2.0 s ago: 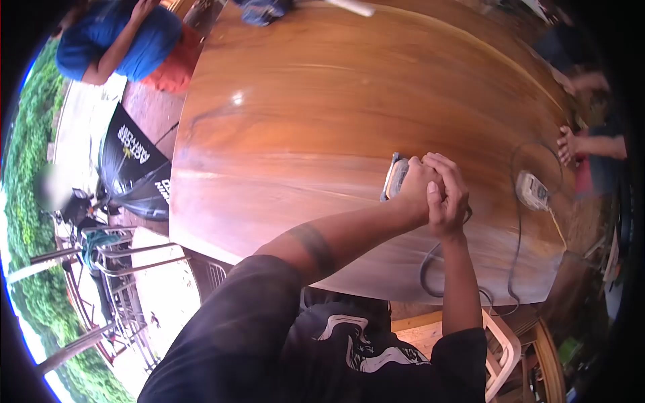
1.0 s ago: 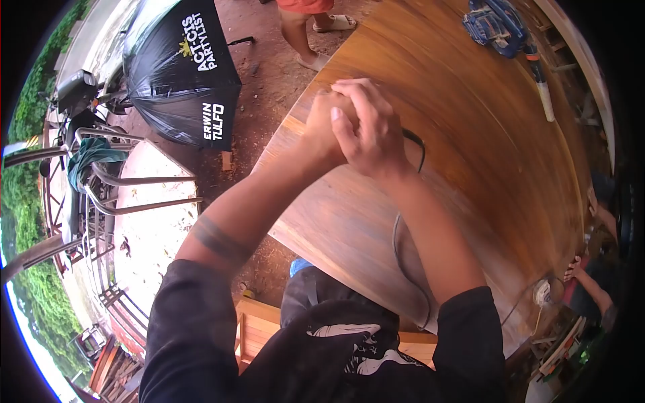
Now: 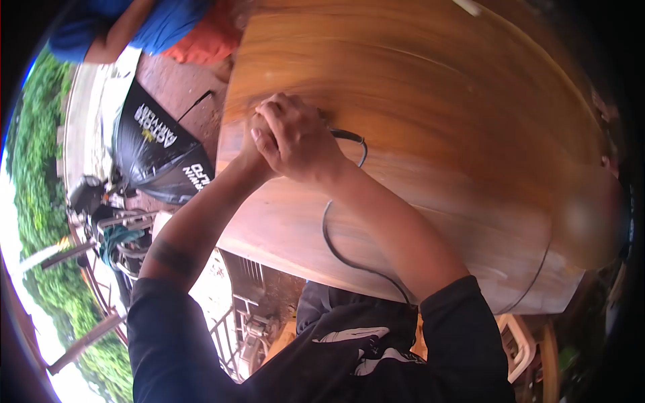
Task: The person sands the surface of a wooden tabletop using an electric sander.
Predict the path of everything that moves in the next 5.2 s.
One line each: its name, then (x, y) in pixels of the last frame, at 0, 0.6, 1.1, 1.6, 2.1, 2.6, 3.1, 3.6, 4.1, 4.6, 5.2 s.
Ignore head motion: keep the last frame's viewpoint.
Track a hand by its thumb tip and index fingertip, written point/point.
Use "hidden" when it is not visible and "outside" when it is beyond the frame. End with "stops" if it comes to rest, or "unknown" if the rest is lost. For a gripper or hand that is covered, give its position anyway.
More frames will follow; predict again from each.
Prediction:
orange and gray electric sander: (302, 136) (511, 204) (554, 234) (575, 253) (570, 242) (520, 222) (381, 157) (257, 123) (224, 117) (206, 126) (230, 107)
left hand: (306, 138)/(300, 116) (502, 203)/(507, 187) (550, 244)/(556, 233) (571, 258)/(573, 248) (575, 257)/(578, 245) (541, 240)/(541, 222) (439, 163)/(432, 150) (308, 109)/(299, 103) (237, 97)/(232, 90) (209, 110)/(204, 99) (241, 91)/(235, 80)
right hand: (259, 132)/(263, 112) (513, 197)/(518, 181) (566, 242)/(571, 230) (588, 258)/(588, 247) (590, 258)/(590, 245) (553, 238)/(552, 217) (423, 154)/(416, 129) (264, 104)/(263, 88) (197, 96)/(198, 87) (172, 107)/(177, 96) (200, 83)/(206, 71)

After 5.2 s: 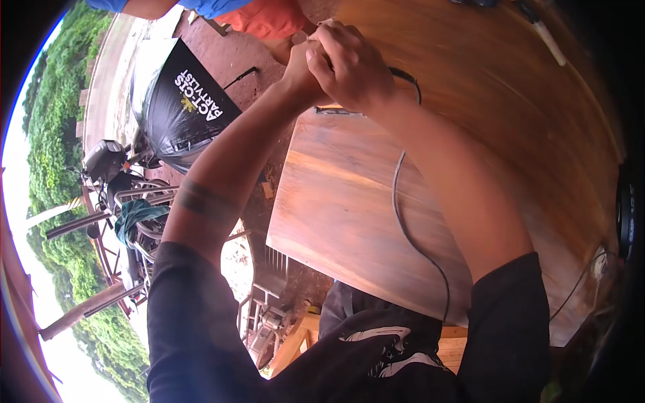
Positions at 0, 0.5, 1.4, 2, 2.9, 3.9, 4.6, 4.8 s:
orange and gray electric sander: (338, 93) (483, 131) (573, 225) (589, 254) (445, 134) (301, 134) (269, 130) (290, 140)
left hand: (349, 77)/(345, 62) (479, 129)/(482, 109) (592, 263)/(598, 250) (592, 273)/(596, 258) (503, 148)/(492, 132) (320, 123)/(310, 112) (290, 111)/(282, 103) (304, 128)/(298, 113)
right hand: (311, 53)/(317, 40) (489, 107)/(489, 91) (606, 260)/(608, 251) (608, 278)/(608, 260) (505, 133)/(494, 108) (274, 112)/(282, 97) (247, 100)/(259, 87) (260, 117)/(272, 103)

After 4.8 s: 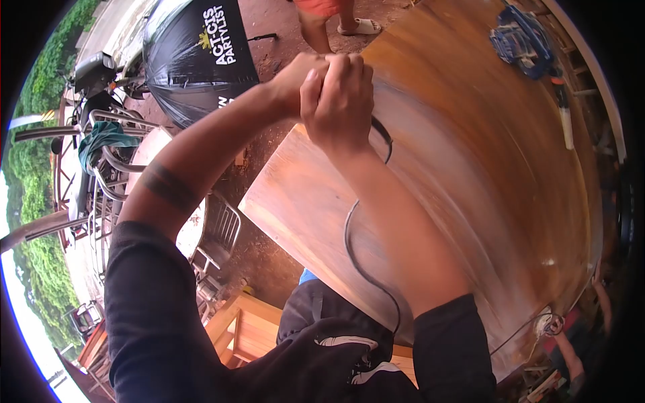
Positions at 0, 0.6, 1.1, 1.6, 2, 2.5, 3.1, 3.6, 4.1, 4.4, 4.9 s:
orange and gray electric sander: (324, 109) (473, 233) (516, 300) (524, 316) (521, 291) (484, 205) (314, 130) (452, 256) (509, 328) (515, 346) (526, 348)
left hand: (339, 104)/(339, 87) (483, 259)/(487, 243) (518, 322)/(522, 311) (525, 338)/(531, 327) (526, 316)/(532, 302) (502, 232)/(512, 209) (329, 133)/(330, 115) (436, 258)/(447, 241) (497, 330)/(508, 321) (507, 348)/(516, 340) (517, 358)/(525, 351)
right hand: (312, 72)/(329, 65) (500, 260)/(506, 239) (533, 329)/(538, 313) (539, 342)/(544, 327) (541, 320)/(544, 305) (512, 226)/(519, 210) (303, 118)/(317, 103) (433, 262)/(450, 249) (512, 339)/(520, 333) (520, 354)/(526, 349) (530, 367)/(533, 360)

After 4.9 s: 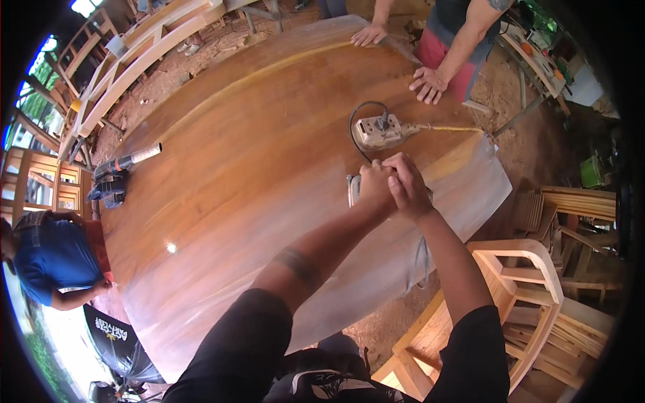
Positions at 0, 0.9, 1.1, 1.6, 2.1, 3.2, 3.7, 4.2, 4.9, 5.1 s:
orange and gray electric sander: (361, 190) (203, 205) (166, 227) (125, 273) (109, 300) (155, 236) (246, 189) (270, 158) (161, 220) (141, 241)
left hand: (400, 192)/(395, 176) (227, 186)/(224, 174) (187, 209)/(184, 201) (128, 257)/(127, 253) (109, 288)/(103, 282) (169, 236)/(163, 227) (261, 178)/(254, 171) (308, 145)/(303, 135) (176, 202)/(172, 199) (152, 225)/(148, 222)
right hand: (390, 177)/(388, 167) (194, 181)/(195, 173) (156, 211)/(157, 202) (109, 264)/(108, 256) (92, 294)/(92, 287) (144, 237)/(145, 226) (232, 174)/(235, 163) (279, 132)/(281, 125) (149, 203)/(150, 194) (128, 228)/(128, 220)

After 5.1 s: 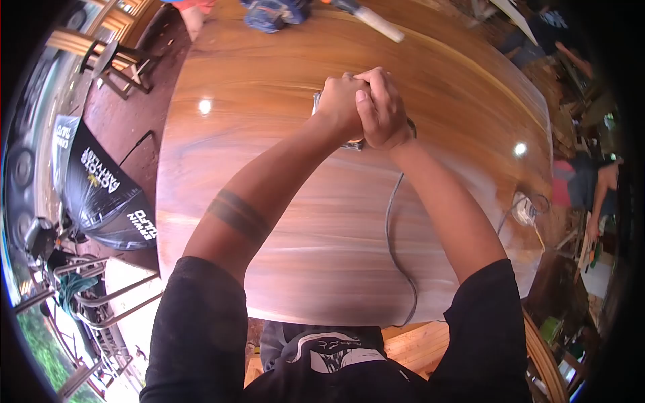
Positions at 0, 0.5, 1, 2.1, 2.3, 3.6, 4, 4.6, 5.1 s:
orange and gray electric sander: (337, 119) (209, 125) (152, 125) (311, 99) (363, 107) (508, 159) (482, 137) (396, 102) (299, 89)
left hand: (366, 113)/(360, 104) (226, 103)/(222, 90) (160, 105)/(159, 92) (324, 92)/(321, 79) (371, 98)/(370, 87) (512, 156)/(515, 147) (488, 128)/(489, 119) (408, 87)/(407, 77) (315, 68)/(313, 58)
right hand: (359, 94)/(359, 81) (192, 93)/(200, 78) (130, 99)/(137, 88) (303, 69)/(315, 59) (363, 76)/(373, 68) (534, 148)/(531, 142) (508, 114)/(504, 108) (416, 62)/(414, 56) (298, 43)/(301, 37)

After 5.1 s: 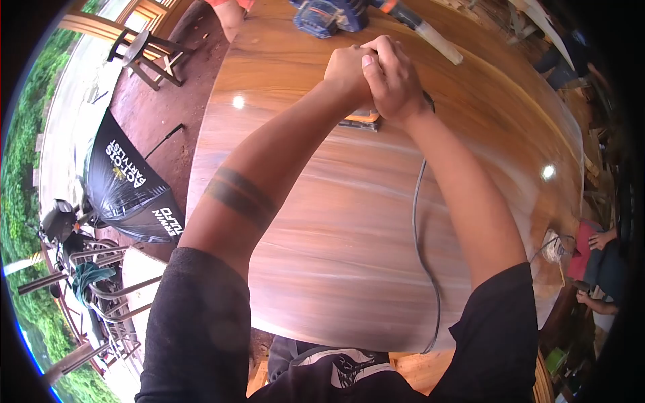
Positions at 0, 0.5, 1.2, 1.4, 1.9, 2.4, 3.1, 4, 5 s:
orange and gray electric sander: (360, 111) (250, 102) (201, 86) (213, 83) (289, 80) (413, 99) (520, 151) (547, 159) (479, 113)
left hand: (377, 88)/(375, 75) (267, 73)/(266, 60) (213, 63)/(213, 49) (227, 60)/(226, 45) (304, 60)/(304, 45) (424, 80)/(424, 69) (527, 139)/(526, 129) (557, 167)/(558, 158) (491, 115)/(493, 103)
right hand: (365, 59)/(367, 51) (235, 58)/(242, 48) (182, 50)/(188, 41) (197, 44)/(204, 35) (276, 36)/(288, 29) (420, 56)/(426, 50) (541, 127)/(540, 123) (575, 159)/(570, 152) (513, 92)/(508, 85)

